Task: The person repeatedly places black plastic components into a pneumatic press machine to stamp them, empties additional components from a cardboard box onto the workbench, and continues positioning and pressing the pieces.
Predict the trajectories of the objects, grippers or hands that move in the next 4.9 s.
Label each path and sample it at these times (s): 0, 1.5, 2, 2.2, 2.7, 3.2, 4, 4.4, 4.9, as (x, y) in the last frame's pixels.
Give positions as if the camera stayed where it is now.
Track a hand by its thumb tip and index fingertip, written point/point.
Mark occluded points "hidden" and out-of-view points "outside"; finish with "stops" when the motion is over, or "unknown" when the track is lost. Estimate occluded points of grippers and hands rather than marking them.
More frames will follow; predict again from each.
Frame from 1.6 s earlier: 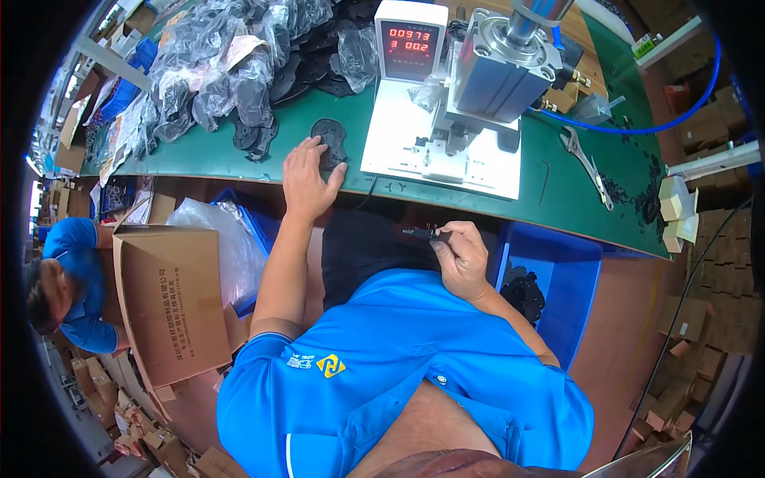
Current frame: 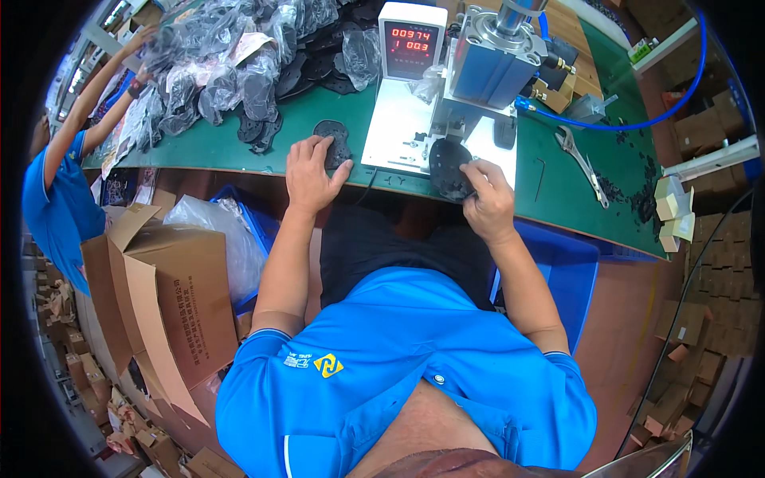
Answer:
black oval plastic plate: (451, 167) (447, 166) (445, 166) (445, 167) (444, 167) (447, 170) (447, 164) (460, 180) (435, 224)
black oval plastic plate: (332, 143) (332, 143) (332, 143) (333, 145) (335, 149) (335, 153) (332, 175) (368, 143) (342, 147)
left hand: (347, 160)/(330, 139) (425, 186)/(445, 160) (361, 164)/(356, 129) (344, 169)/(330, 137) (352, 185)/(337, 148) (354, 187)/(338, 150) (326, 190)/(331, 166) (352, 158)/(363, 139) (421, 196)/(425, 181)
right hand: (473, 190)/(465, 168) (461, 190)/(457, 161) (458, 190)/(454, 162) (458, 189)/(454, 162) (457, 190)/(455, 163) (457, 191)/(457, 165) (458, 187)/(456, 161) (462, 200)/(466, 177) (432, 224)/(437, 202)

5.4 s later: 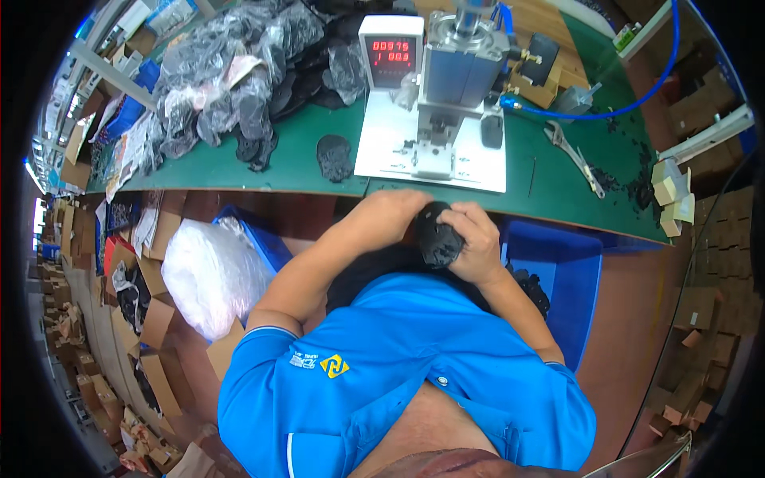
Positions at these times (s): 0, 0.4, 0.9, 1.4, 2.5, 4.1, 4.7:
black oval plastic plate: (438, 234) (483, 245) (524, 298) (518, 285) hidden hidden hidden
black oval plastic plate: (335, 158) (335, 158) (335, 158) (332, 178) (438, 167) stops
clear plastic bag: (345, 72) (345, 72) (345, 72) (345, 72) (345, 72) (321, 79) (350, 128)
left hand: (416, 207)/(423, 202) outside (343, 14)/outside (334, 197)/(335, 171) (426, 178)/(436, 159) (308, 73)/(310, 72) (343, 85)/(333, 64)
right hand: (441, 233)/(441, 216) (487, 249)/(488, 234) (539, 299)/(537, 290) (519, 291)/(520, 280) (460, 194)/(456, 168) (443, 191)/(448, 165) (446, 190)/(448, 164)

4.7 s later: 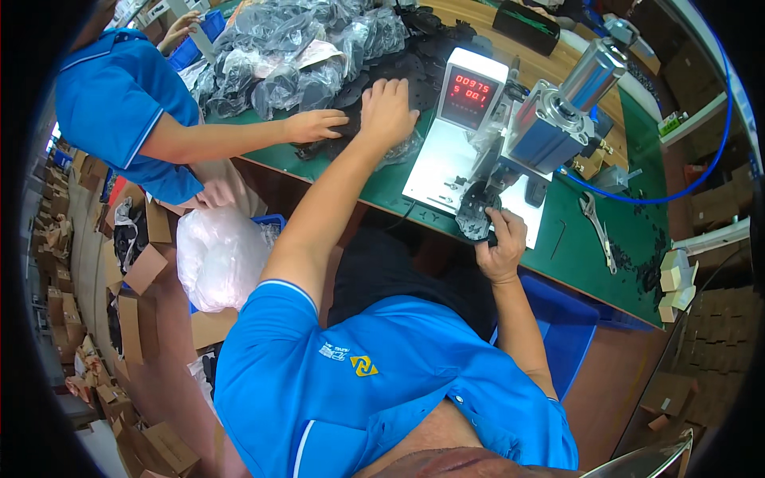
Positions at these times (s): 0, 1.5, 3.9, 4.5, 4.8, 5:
black oval plastic plate: (477, 212) (524, 345) hidden hidden hidden hidden
black oval plastic plate: hidden hidden (384, 159) (381, 193) (377, 191) (397, 193)
left hand: (408, 105)/(404, 81) (476, 221)/(486, 209) (372, 172)/(364, 154) (373, 219)/(382, 192) (372, 209)/(376, 187) (388, 210)/(395, 189)
right hand: (478, 233)/(487, 210) (532, 346)/(535, 342) (483, 235)/(488, 207) stops

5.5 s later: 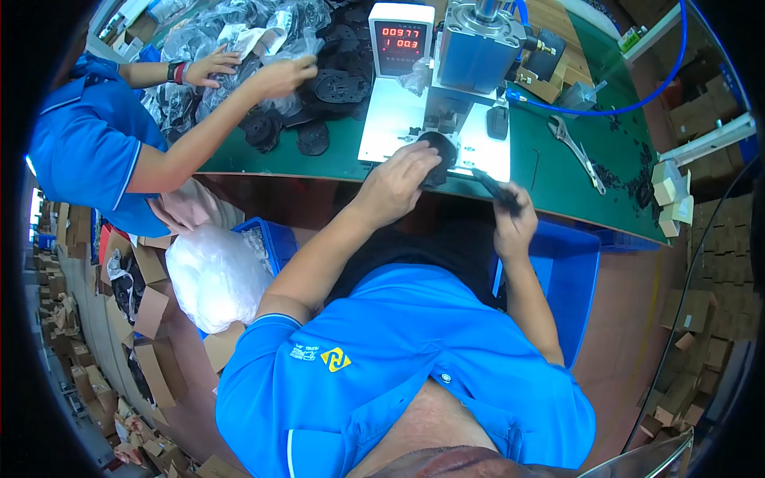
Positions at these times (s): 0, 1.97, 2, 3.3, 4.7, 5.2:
black oval plastic plate: (435, 159) (439, 160) (438, 160) (438, 159) (523, 291) hidden
black oval plastic plate: (312, 137) (314, 139) (317, 144) (322, 167) (443, 154) (442, 154)
left hand: (417, 178)/(436, 158) (330, 157)/(321, 145) (329, 160)/(320, 149) (319, 177)/(325, 153) (423, 169)/(441, 153) (423, 169)/(440, 152)
right hand: (496, 199)/(499, 186) (448, 182)/(450, 157) (448, 182)/(450, 157) (450, 182)/(451, 157) (521, 296)/(521, 295) (483, 204)/(489, 180)

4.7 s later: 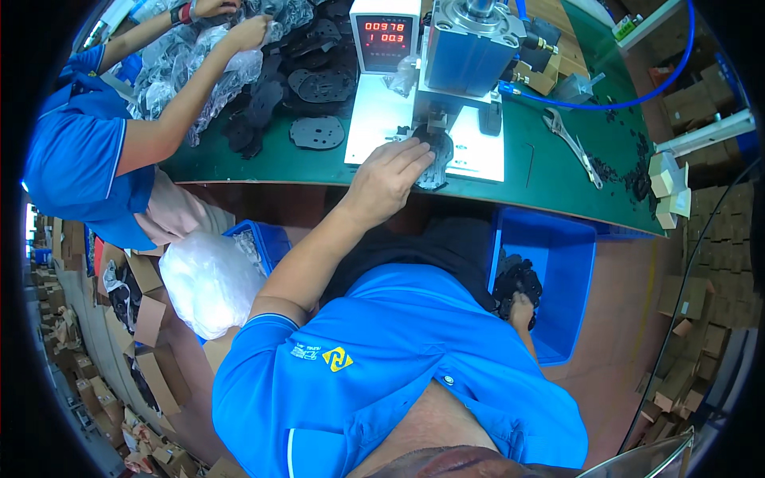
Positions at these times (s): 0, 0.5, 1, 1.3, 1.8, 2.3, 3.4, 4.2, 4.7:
black oval plastic plate: (433, 157) (433, 156) (428, 156) (428, 157) (432, 158) (430, 160) (467, 170) (508, 266) hidden
black oval plastic plate: (317, 133) (317, 133) (317, 133) (317, 133) (296, 165) (314, 178) (432, 177) (441, 157) (437, 166)
left hand: (412, 170)/(431, 153) (413, 170)/(430, 152) (336, 155)/(329, 127) (314, 144)/(299, 125) (339, 179)/(332, 159) (310, 193)/(315, 166) (394, 176)/(414, 158) (412, 167)/(427, 152) (404, 173)/(427, 150)
right hand: (517, 289)/(517, 288) (476, 203)/(481, 178) (440, 185)/(439, 162) (440, 185)/(438, 162) (443, 186)/(441, 164) (442, 186)/(439, 163) (473, 193)/(477, 173) (502, 276)/(514, 264) (449, 183)/(447, 155)

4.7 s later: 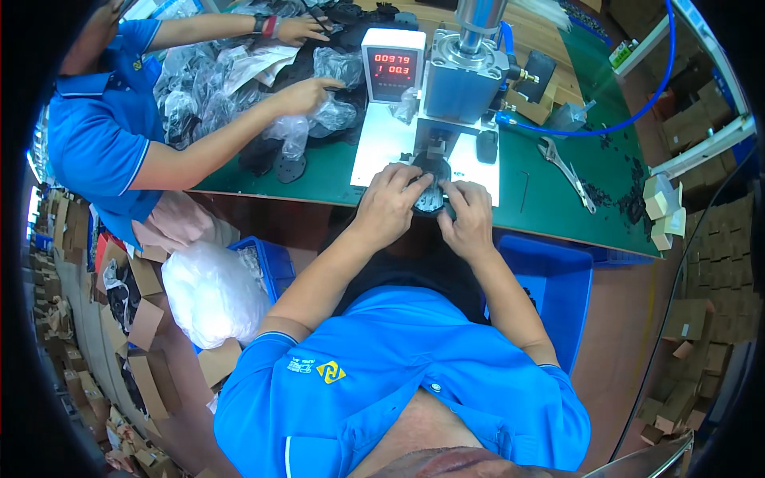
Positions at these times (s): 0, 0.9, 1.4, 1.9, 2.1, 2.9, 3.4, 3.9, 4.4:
black oval plastic plate: (429, 184) (427, 182) (427, 183) (426, 183) (424, 182) (426, 181) (425, 186) (425, 181) (464, 230)
black oval plastic plate: (290, 165) (290, 165) (290, 165) (290, 165) (290, 165) (290, 165) (287, 159) (294, 156) (373, 196)
right hand: (445, 207)/(444, 181) (438, 204)/(436, 182) (439, 204)/(438, 183) (440, 206)/(437, 186) (441, 206)/(437, 185) (449, 207)/(442, 188) (445, 209)/(441, 188) (441, 206)/(438, 185) (477, 251)/(473, 234)

